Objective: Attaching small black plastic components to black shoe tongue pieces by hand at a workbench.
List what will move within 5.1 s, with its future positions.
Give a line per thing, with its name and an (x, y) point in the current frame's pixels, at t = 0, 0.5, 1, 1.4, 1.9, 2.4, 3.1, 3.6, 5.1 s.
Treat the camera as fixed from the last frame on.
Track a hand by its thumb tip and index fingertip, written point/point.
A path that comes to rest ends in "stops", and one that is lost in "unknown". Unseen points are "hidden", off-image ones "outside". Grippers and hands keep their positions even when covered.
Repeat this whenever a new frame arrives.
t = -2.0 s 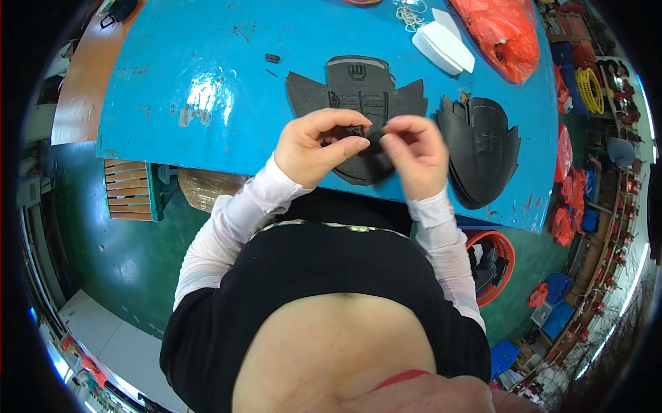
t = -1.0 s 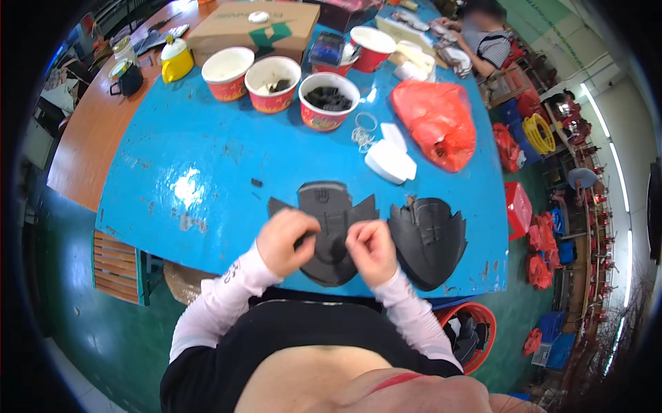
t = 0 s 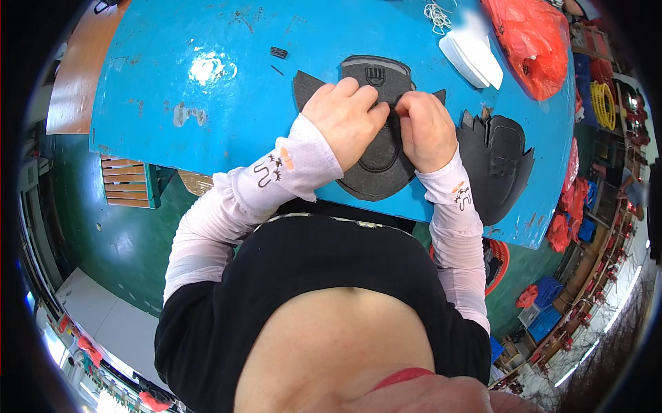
bunch of small black plastic strips: hidden hidden hidden (339, 109) (340, 140) (336, 147) hidden hidden (332, 165)
thin black plastic strip: hidden hidden hidden hidden (364, 150) (362, 150) (391, 108) (368, 106) hidden
left hand: (361, 123)/(384, 107) (368, 126)/(383, 106) (365, 119)/(382, 100) (356, 122)/(363, 99) (347, 152)/(354, 136) (352, 160)/(359, 144) (331, 127)/(342, 114) (336, 129)/(355, 110) (359, 181)/(362, 167)
right hand: (405, 113)/(400, 106) (416, 116)/(417, 109) (402, 103)/(409, 100) (429, 121)/(425, 109) (369, 166)/(382, 157) (362, 164)/(375, 154) (407, 107)/(416, 106) (381, 113)/(379, 108) (368, 177)/(380, 166)

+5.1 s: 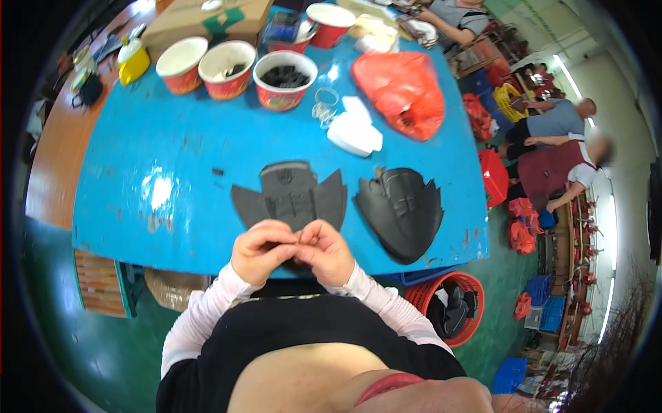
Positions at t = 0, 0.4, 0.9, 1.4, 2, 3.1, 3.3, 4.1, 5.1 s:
bunch of small black plastic strips: (269, 246) (270, 229) (245, 200) (214, 177) (228, 174) (232, 197) (256, 210) (255, 223) (254, 224)
thin black plastic strip: (297, 242) (297, 228) (296, 192) (290, 192) (293, 197) (277, 204) (285, 196) (284, 216) (281, 215)
left hand: (292, 254)/(290, 241) (290, 236)/(292, 225) (261, 202)/(256, 187) (226, 164)/(224, 152) (242, 162)/(239, 153) (240, 190)/(240, 178) (269, 204)/(277, 190) (270, 221)/(274, 208) (264, 222)/(270, 212)
right hand: (299, 250)/(306, 240) (297, 232)/(311, 225) (300, 196)/(312, 190) (295, 193)/(307, 193) (298, 201)/(307, 197) (283, 207)/(291, 201) (294, 201)/(302, 193) (290, 221)/(300, 211) (290, 222)/(299, 212)

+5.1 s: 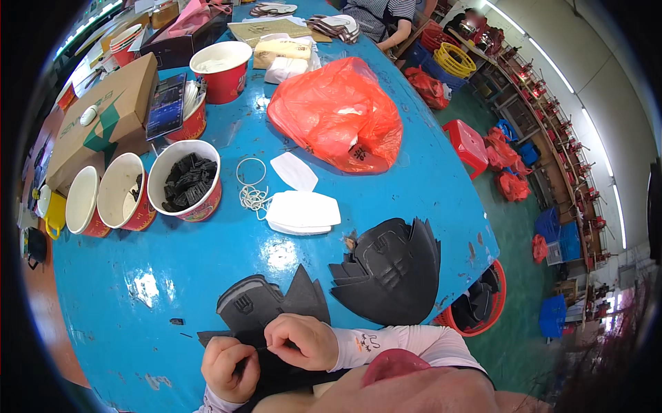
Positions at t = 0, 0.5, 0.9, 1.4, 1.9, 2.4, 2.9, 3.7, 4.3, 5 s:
bunch of small black plastic strips: (241, 367) (233, 369) (233, 366) (223, 369) hidden hidden hidden hidden hidden hidden
left hand: (250, 356)/(249, 351) (243, 355)/(241, 349) (242, 352)/(240, 347) (236, 356)/(234, 353) (169, 314)/(157, 302) (193, 328)/(186, 318) (200, 353)/(193, 343) (231, 358)/(228, 350) (251, 359)/(251, 353) (209, 386)/(200, 383)
right hand: (274, 348)/(278, 341) (273, 347)/(279, 341) (274, 346)/(280, 340) (269, 352)/(274, 351) (235, 312)/(235, 305) (241, 298)/(244, 291) (233, 285)/(240, 282) (220, 273)/(226, 263) (217, 274)/(224, 264) (243, 269)/(241, 263)

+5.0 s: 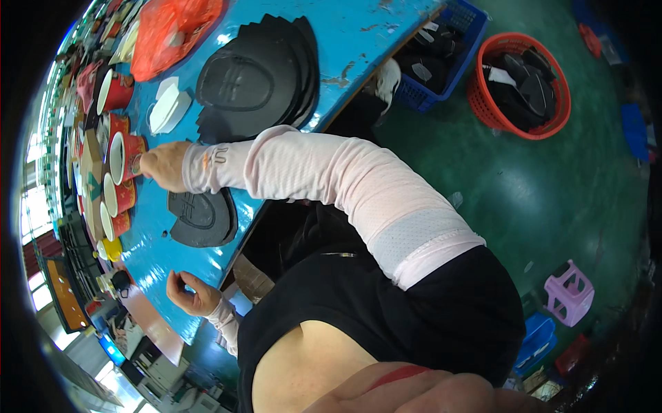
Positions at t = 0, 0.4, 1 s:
left hand: (182, 271)/(171, 270) (196, 269)/(189, 268) (194, 260)/(188, 260)
right hand: (155, 176)/(152, 173) (166, 177)/(161, 172) (179, 166)/(174, 158)

